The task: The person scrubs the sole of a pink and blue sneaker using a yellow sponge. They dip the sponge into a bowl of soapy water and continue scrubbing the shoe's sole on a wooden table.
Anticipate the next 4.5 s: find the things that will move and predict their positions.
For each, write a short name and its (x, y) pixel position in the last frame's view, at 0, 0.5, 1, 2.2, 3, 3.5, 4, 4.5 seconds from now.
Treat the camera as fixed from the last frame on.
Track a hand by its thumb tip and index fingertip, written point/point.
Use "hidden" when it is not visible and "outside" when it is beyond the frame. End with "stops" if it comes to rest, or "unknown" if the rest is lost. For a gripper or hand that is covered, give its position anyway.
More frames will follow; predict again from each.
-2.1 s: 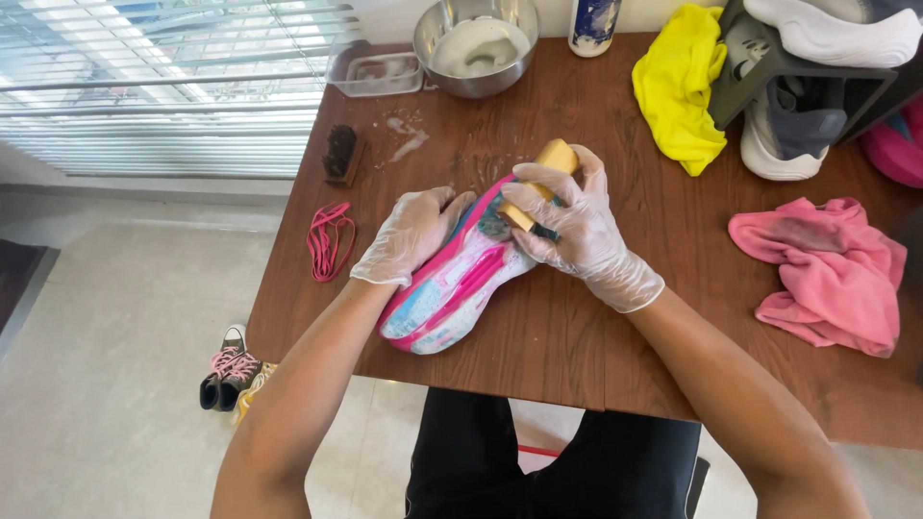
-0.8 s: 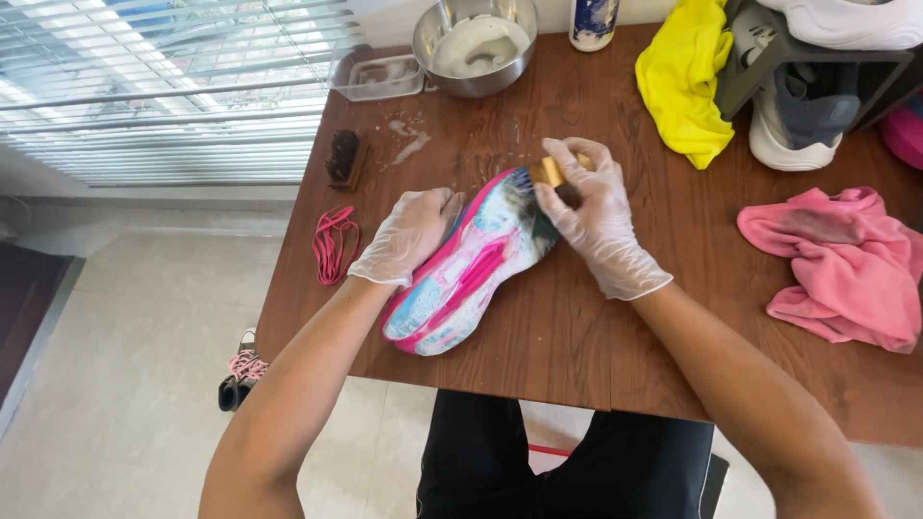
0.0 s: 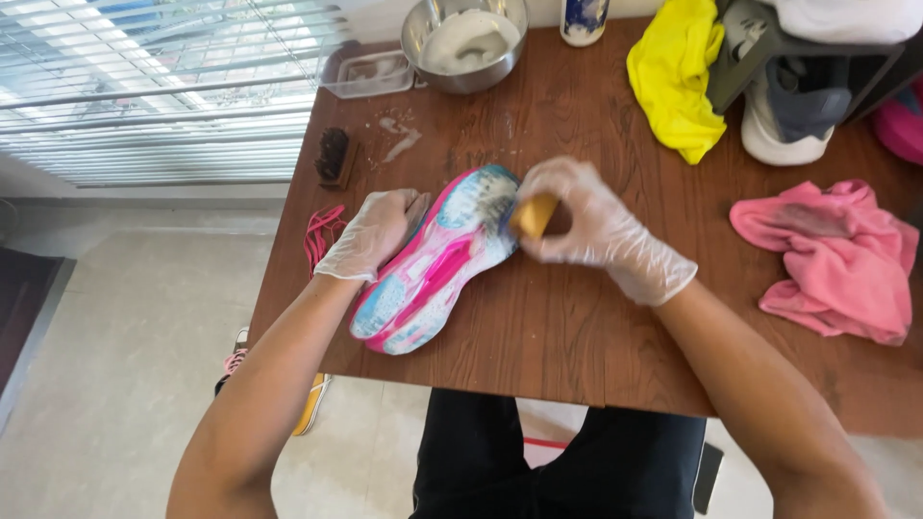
yellow wooden brush with blue bristles: (531, 215) (516, 198) (493, 217) (520, 176) (537, 161) (516, 171) (527, 162) (497, 211)
right hand: (518, 246)/(522, 200) (500, 228)/(534, 211) (475, 263)/(507, 226) (501, 206)/(527, 162) (524, 177)/(536, 135) (514, 192)/(518, 144) (532, 178)/(537, 135) (496, 219)/(478, 201)

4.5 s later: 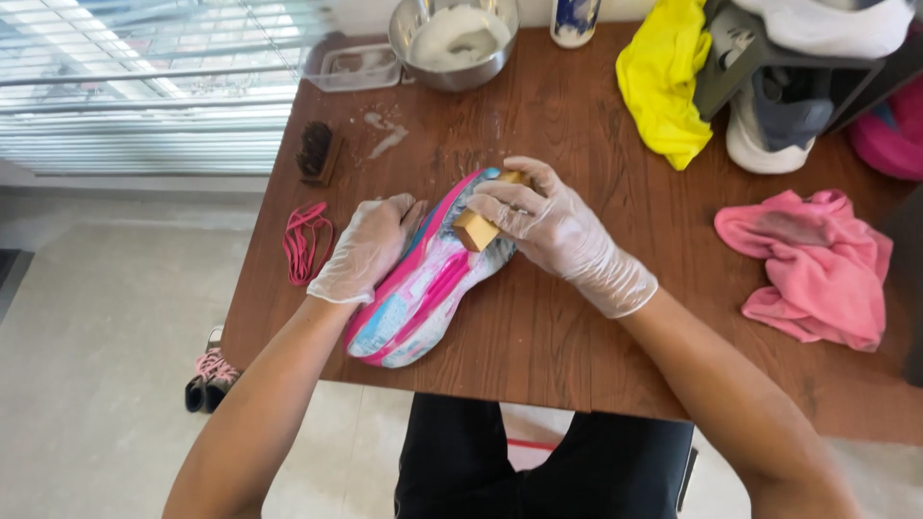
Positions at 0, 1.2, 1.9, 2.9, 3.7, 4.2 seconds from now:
yellow wooden brush with blue bristles: (487, 213) (509, 176) (541, 187) (528, 210) (524, 202) (516, 191)
right hand: (486, 222)/(468, 203) (517, 182)/(512, 146) (531, 190)/(549, 158) (523, 238)/(519, 186) (517, 251)/(550, 136) (502, 220)/(527, 180)

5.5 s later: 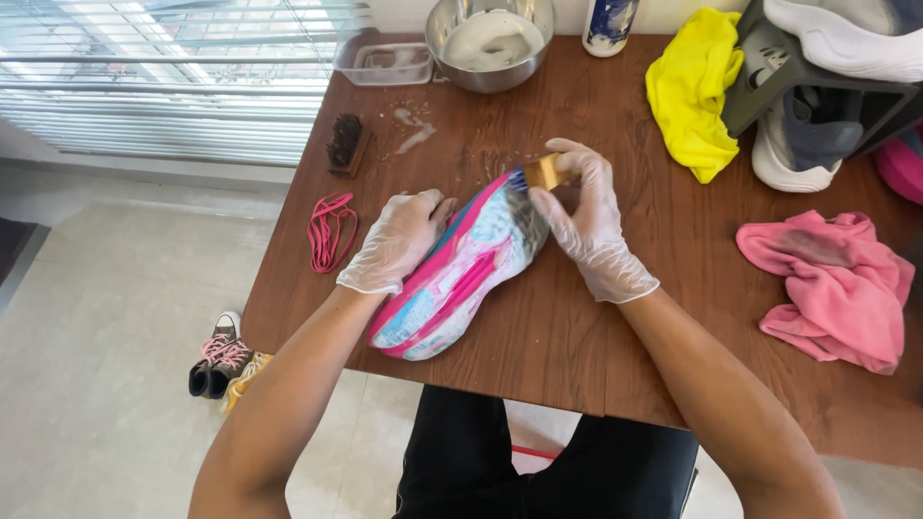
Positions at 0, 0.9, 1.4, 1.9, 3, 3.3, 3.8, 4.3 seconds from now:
yellow wooden brush with blue bristles: (541, 173) (557, 166) (551, 168) (557, 165) (538, 197) (541, 197) (543, 196) (548, 193)
right hand: (527, 193)/(557, 168) (547, 182)/(563, 142) (544, 182)/(553, 134) (553, 176)/(565, 136) (516, 240)/(521, 188) (520, 234)/(520, 191) (527, 228)/(525, 187) (530, 223)/(534, 179)

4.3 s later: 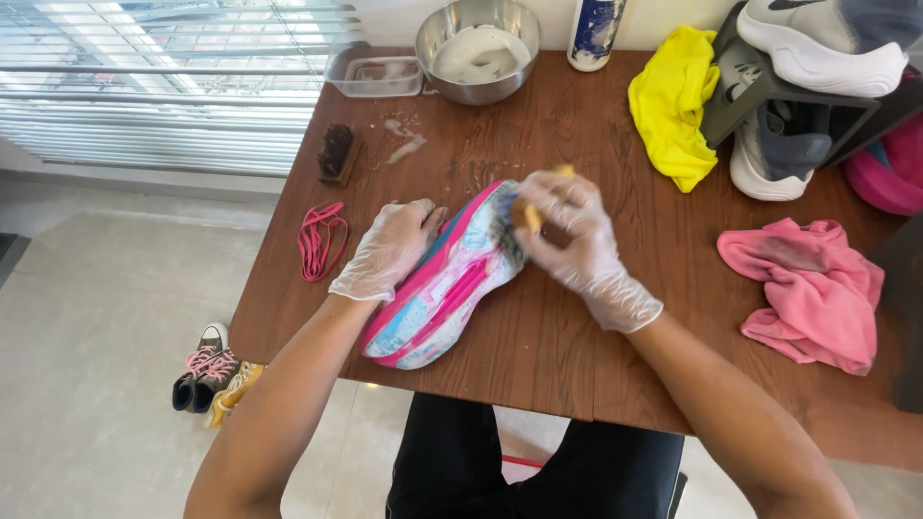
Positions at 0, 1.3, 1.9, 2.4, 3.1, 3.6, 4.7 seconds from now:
yellow wooden brush with blue bristles: (535, 202) (471, 274) (512, 218) (538, 190) (562, 210) (549, 241) (535, 258)
right hand: (517, 231)/(521, 189) (451, 319)/(434, 298) (497, 252)/(509, 194) (534, 218)/(540, 162) (550, 248)/(560, 186) (550, 284)/(546, 230) (538, 300)/(532, 251)

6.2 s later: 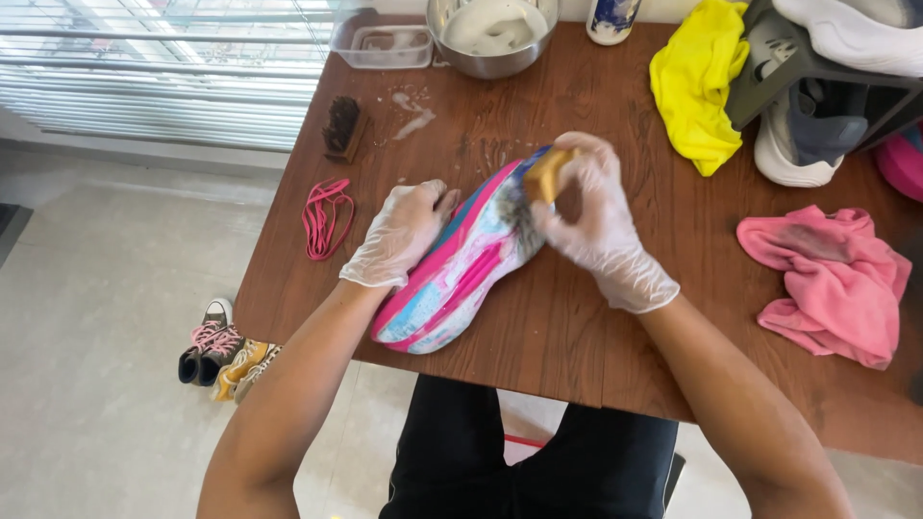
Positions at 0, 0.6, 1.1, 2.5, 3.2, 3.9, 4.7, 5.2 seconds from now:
yellow wooden brush with blue bristles: (545, 174) (508, 220) (529, 196) (562, 170) (579, 195) (578, 219) (560, 235) (561, 201)
right hand: (534, 205)/(563, 191) (490, 269)/(520, 249) (507, 238)/(542, 213) (558, 185)/(556, 149) (568, 239)/(581, 162) (572, 269)/(580, 191) (557, 283)/(556, 210) (554, 259)/(559, 189)

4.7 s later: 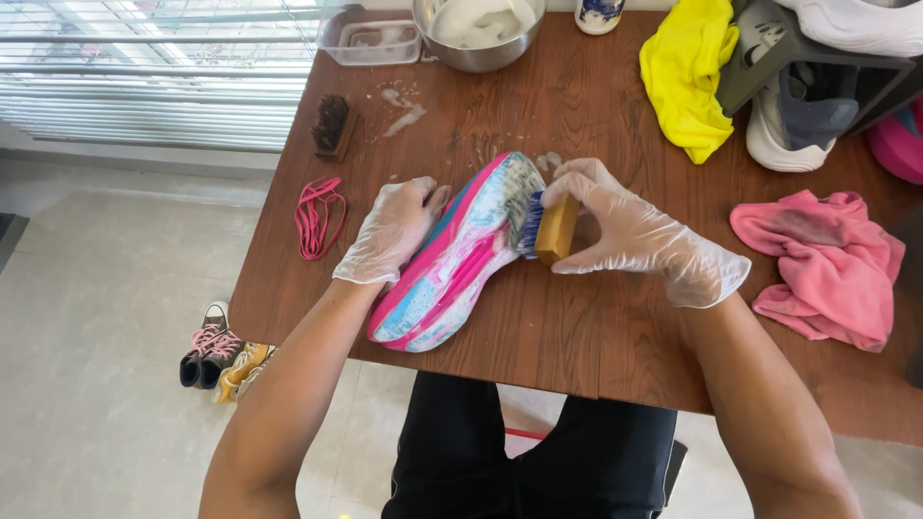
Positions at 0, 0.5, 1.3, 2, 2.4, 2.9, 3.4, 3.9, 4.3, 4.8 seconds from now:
yellow wooden brush with blue bristles: (551, 226) (552, 192) (536, 177) (532, 168) (525, 183) (514, 193) (535, 163) (555, 152) (572, 142) (544, 159)
right hand: (550, 275)/(546, 201) (546, 251)/(549, 180) (517, 223)/(540, 154) (511, 201)/(546, 158) (497, 225)/(526, 173) (490, 240)/(524, 189) (527, 181)/(552, 140) (554, 151)/(570, 125) (578, 136)/(592, 116) (538, 167)/(554, 132)

